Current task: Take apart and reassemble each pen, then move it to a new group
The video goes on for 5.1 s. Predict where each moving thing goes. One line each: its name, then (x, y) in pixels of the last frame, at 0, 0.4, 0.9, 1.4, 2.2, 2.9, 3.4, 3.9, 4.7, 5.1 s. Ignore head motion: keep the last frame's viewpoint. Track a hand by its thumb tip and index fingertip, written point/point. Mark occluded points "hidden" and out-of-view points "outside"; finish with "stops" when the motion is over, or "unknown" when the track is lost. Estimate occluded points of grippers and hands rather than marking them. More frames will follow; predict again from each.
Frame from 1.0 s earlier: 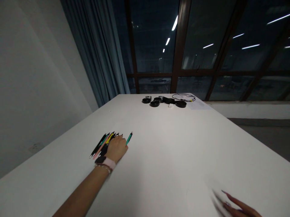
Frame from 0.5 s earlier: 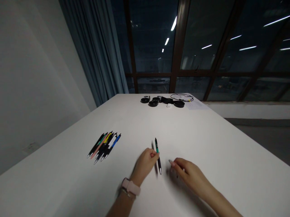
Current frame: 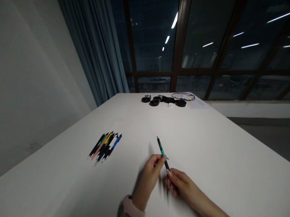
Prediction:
green pen with black grip: (164, 155) (160, 157) (159, 157) (159, 157) (160, 159) (157, 156) (155, 154) (151, 154) (148, 153) (139, 151)
thin ink refill: hidden hidden hidden hidden hidden hidden hidden (168, 164) (170, 161) (172, 154)
left hand: (166, 157)/(166, 161) (168, 160)/(171, 163) (167, 159)/(167, 163) (167, 158)/(167, 162) (167, 158)/(168, 163) (165, 157)/(166, 163) (162, 154)/(163, 160) (157, 153)/(160, 157) (156, 150)/(156, 155) (148, 147)/(149, 152)
right hand: (167, 171)/(167, 185) (171, 167)/(170, 181) (168, 171)/(173, 178) (171, 167)/(169, 159) (173, 161)/(165, 158) (172, 165)/(169, 160) (172, 165)/(172, 171) (172, 166)/(172, 172) (178, 163)/(179, 170) (184, 159)/(186, 165)

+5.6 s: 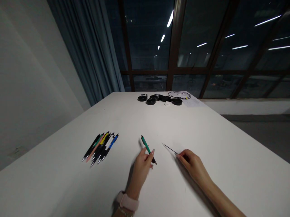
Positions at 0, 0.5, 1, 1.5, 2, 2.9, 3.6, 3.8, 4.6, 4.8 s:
green pen with black grip: (149, 150) (152, 150) (154, 153) (158, 155) (158, 154) (158, 156) stops
thin ink refill: (170, 149) (171, 151) (170, 151) (168, 153) (166, 153) (166, 156) (166, 156) (166, 156) (166, 149) (165, 148)
left hand: (155, 150)/(153, 147) (157, 150)/(154, 151) (155, 153)/(154, 162) (159, 155)/(159, 162) (158, 153)/(158, 160) (153, 156)/(153, 164) (150, 155)/(149, 163) (149, 155)/(148, 164) (151, 154)/(150, 162) (152, 155)/(151, 163)
right hand: (178, 154)/(180, 160) (175, 157)/(178, 164) (174, 158)/(176, 165) (170, 162)/(172, 168) (171, 162)/(172, 167) (171, 155)/(172, 157) (183, 153)/(180, 148) (182, 154)/(179, 148) (173, 160)/(165, 153) (170, 159)/(164, 151)

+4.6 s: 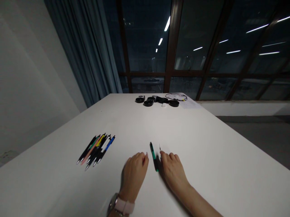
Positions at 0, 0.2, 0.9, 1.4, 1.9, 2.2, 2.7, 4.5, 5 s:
green pen with black grip: (154, 157) (154, 157) (153, 155) (151, 153) (140, 147) (142, 148) (152, 156) (148, 158) (146, 158)
thin ink refill: (160, 150) (160, 149) (157, 151) (164, 157) (157, 166) (157, 166) (166, 164) hidden hidden
left hand: (145, 155)/(145, 163) (146, 156)/(146, 164) (153, 158)/(152, 163) (151, 153)/(151, 162) (143, 147)/(146, 152) (145, 148)/(148, 153) (157, 155)/(158, 161) (151, 153)/(150, 161) unknown
right hand: (167, 161)/(160, 153) (164, 159)/(159, 152) (163, 158)/(157, 149) (167, 161)/(165, 152) (163, 173)/(159, 162) (163, 171)/(159, 161) (165, 158)/(165, 155) (166, 156)/(169, 151) (172, 156)/(169, 149)

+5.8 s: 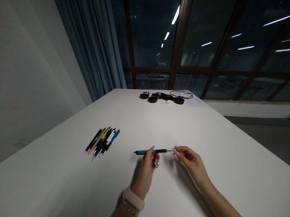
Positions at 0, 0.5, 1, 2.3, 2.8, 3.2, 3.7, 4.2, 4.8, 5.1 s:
green pen with black grip: (150, 152) (151, 153) (152, 154) (152, 157) (154, 158) (156, 160) (154, 158) stops
small silver pen tip: (174, 150) (171, 153) (171, 154) (169, 160) hidden hidden hidden hidden hidden hidden
left hand: (155, 147)/(155, 154) (156, 148)/(157, 157) (157, 149)/(159, 158) (156, 150)/(159, 164) (158, 151)/(162, 164) stops
right hand: (175, 153)/(175, 151) (171, 154)/(171, 153) (172, 155)/(171, 155) (169, 157)/(171, 171) (171, 154)/(171, 176) (171, 154)/(173, 173) (169, 158)/(171, 166) (170, 159)/(172, 170) (171, 159)/(174, 171) (169, 166)/(169, 164)

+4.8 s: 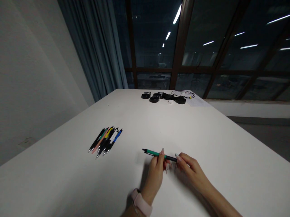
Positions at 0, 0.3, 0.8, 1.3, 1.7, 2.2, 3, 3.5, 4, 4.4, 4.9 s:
green pen with black grip: (161, 156) (160, 155) (161, 156) (162, 155) (175, 146) (206, 146) (204, 147) stops
right hand: (177, 156)/(179, 168) (174, 163)/(174, 162) (175, 160)/(176, 167) (174, 165)/(172, 162) (183, 155)/(184, 158) (206, 151)/(214, 162) (205, 153)/(214, 164) (207, 149)/(215, 162) (182, 151)/(191, 162) (176, 157)/(185, 167) (179, 157)/(188, 168)

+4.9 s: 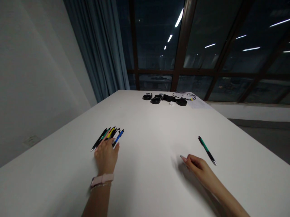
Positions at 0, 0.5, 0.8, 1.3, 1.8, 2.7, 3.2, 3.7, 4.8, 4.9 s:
blue pen with black grip: (116, 141) (120, 143) (120, 145) (151, 145) (168, 154) (166, 154) (166, 154) (165, 154) (163, 153) (162, 151)
left hand: (116, 143)/(114, 139) (118, 144)/(116, 143) (120, 144)/(118, 145) (153, 143)/(154, 146) (173, 156)/(174, 153) (172, 154)/(171, 155) (173, 153)/(172, 155) (172, 152)/(171, 155) (170, 151)/(170, 156) (169, 150)/(168, 156)
right hand: (182, 158)/(191, 169) (183, 158)/(192, 170) (183, 158)/(192, 170) (183, 158)/(179, 169) (179, 158)/(181, 177) (177, 159)/(177, 172) (179, 157)/(176, 159) (180, 157)/(175, 155) (177, 161)/(175, 157) (178, 160)/(175, 157)

